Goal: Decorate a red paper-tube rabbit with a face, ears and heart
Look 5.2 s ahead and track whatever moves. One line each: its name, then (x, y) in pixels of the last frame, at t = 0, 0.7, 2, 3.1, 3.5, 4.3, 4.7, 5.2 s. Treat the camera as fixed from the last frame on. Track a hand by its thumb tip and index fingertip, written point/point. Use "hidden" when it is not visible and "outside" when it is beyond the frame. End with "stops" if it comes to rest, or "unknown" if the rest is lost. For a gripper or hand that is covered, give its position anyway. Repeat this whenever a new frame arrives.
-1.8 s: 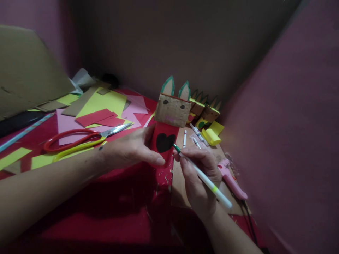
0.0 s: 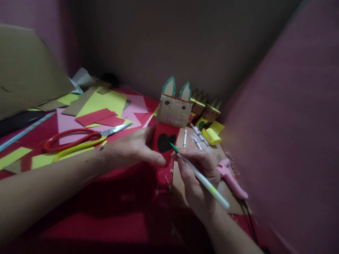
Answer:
left hand: (172, 167)/(179, 139) (173, 168)/(176, 143) (165, 163)/(176, 146) (167, 167)/(181, 141) (168, 169)/(175, 146) stops

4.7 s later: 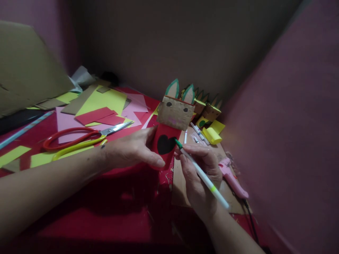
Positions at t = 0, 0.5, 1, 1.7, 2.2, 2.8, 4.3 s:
white marker with green tip: (202, 174) (200, 173) (202, 173) (204, 174) (205, 176) (206, 178) (201, 183)
left hand: (170, 168)/(175, 146) (169, 169)/(174, 145) (169, 168)/(175, 145) (170, 168)/(177, 145) (171, 168)/(175, 146) (169, 168)/(177, 147) (169, 165)/(180, 138)
right hand: (181, 156)/(183, 151) (179, 157)/(181, 151) (181, 155)/(184, 150) (183, 156)/(187, 151) (184, 157)/(188, 152) (183, 161)/(186, 156) (178, 164)/(178, 159)

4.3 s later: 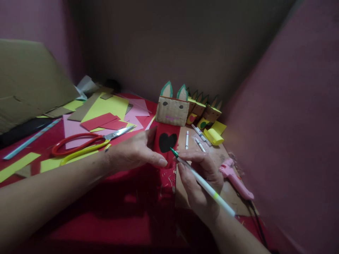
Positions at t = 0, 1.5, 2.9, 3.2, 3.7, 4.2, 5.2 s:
right hand: (180, 164)/(179, 159) (179, 163)/(178, 157) (183, 161)/(182, 156) (180, 164)/(180, 157) (179, 164)/(175, 160) (180, 164)/(177, 158) (176, 165)/(171, 163)

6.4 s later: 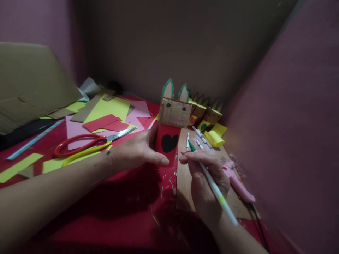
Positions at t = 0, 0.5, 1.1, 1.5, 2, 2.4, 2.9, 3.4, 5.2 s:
red paper-tube rabbit with cardboard face: (172, 127) (168, 121) (164, 125) (163, 134) (164, 139) (167, 138) (167, 136) (172, 134) (164, 153)
white marker with green tip: (212, 182) (204, 172) (192, 165) (223, 150) (207, 159) (205, 161) (204, 161) (192, 165) (218, 138)
left hand: (172, 167)/(181, 135) (172, 159)/(175, 132) (168, 162)/(169, 139) (166, 165)/(169, 145) (165, 164)/(168, 151) (164, 166)/(166, 154) (157, 152)/(166, 145) unknown
right hand: (191, 162)/(188, 159) (181, 158)/(188, 144) (176, 155)/(188, 139) (204, 134)/(216, 123) (194, 148)/(201, 136) (191, 151)/(198, 139) (191, 151)/(198, 139) (172, 157)/(189, 137) (206, 149)/(197, 124)

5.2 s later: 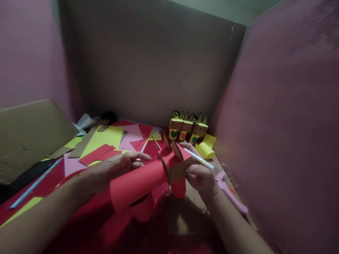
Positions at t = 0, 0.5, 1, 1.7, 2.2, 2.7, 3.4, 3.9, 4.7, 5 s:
red paper-tube rabbit with cardboard face: (151, 180) (149, 178) (151, 172) (154, 164) (158, 156) (161, 156) (162, 151) (162, 156) stops
white marker with green tip: (198, 157) (194, 156) (204, 176) (177, 204) (178, 184) (182, 184) (174, 193) (185, 181) (181, 182) (181, 182)
left hand: (136, 157)/(147, 161) (141, 164)/(158, 169) unknown
right hand: (187, 170)/(179, 146) (182, 163)/(180, 145) (192, 159)/(186, 156) (158, 191)/(153, 183) (166, 174)/(160, 166) (168, 175)/(163, 163) (160, 183)/(157, 170) (172, 174)/(176, 160) (172, 174)/(174, 160) (171, 174)/(173, 160)

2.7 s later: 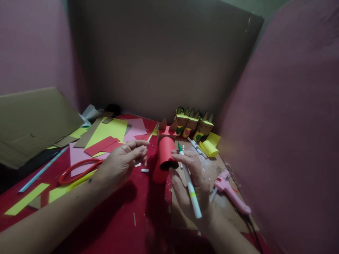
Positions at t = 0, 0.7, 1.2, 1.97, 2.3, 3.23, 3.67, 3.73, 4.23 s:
red paper-tube rabbit with cardboard face: (167, 151) (168, 146) (167, 151) (167, 151) (167, 151) (165, 152) (165, 156) (165, 157) (167, 161)
white marker with green tip: (189, 181) (182, 188) (191, 178) (186, 178) (186, 178) (209, 178) (202, 183) (203, 184) (207, 195)
left hand: (151, 148)/(148, 146) (154, 169)/(153, 163) unknown
right hand: (174, 171)/(170, 158) (167, 178)/(165, 165) (178, 169)/(183, 156) (176, 170)/(180, 156) (176, 170)/(179, 156) (190, 163)/(186, 152) (182, 167)/(182, 164) (180, 167)/(182, 166) (178, 166)/(182, 171)

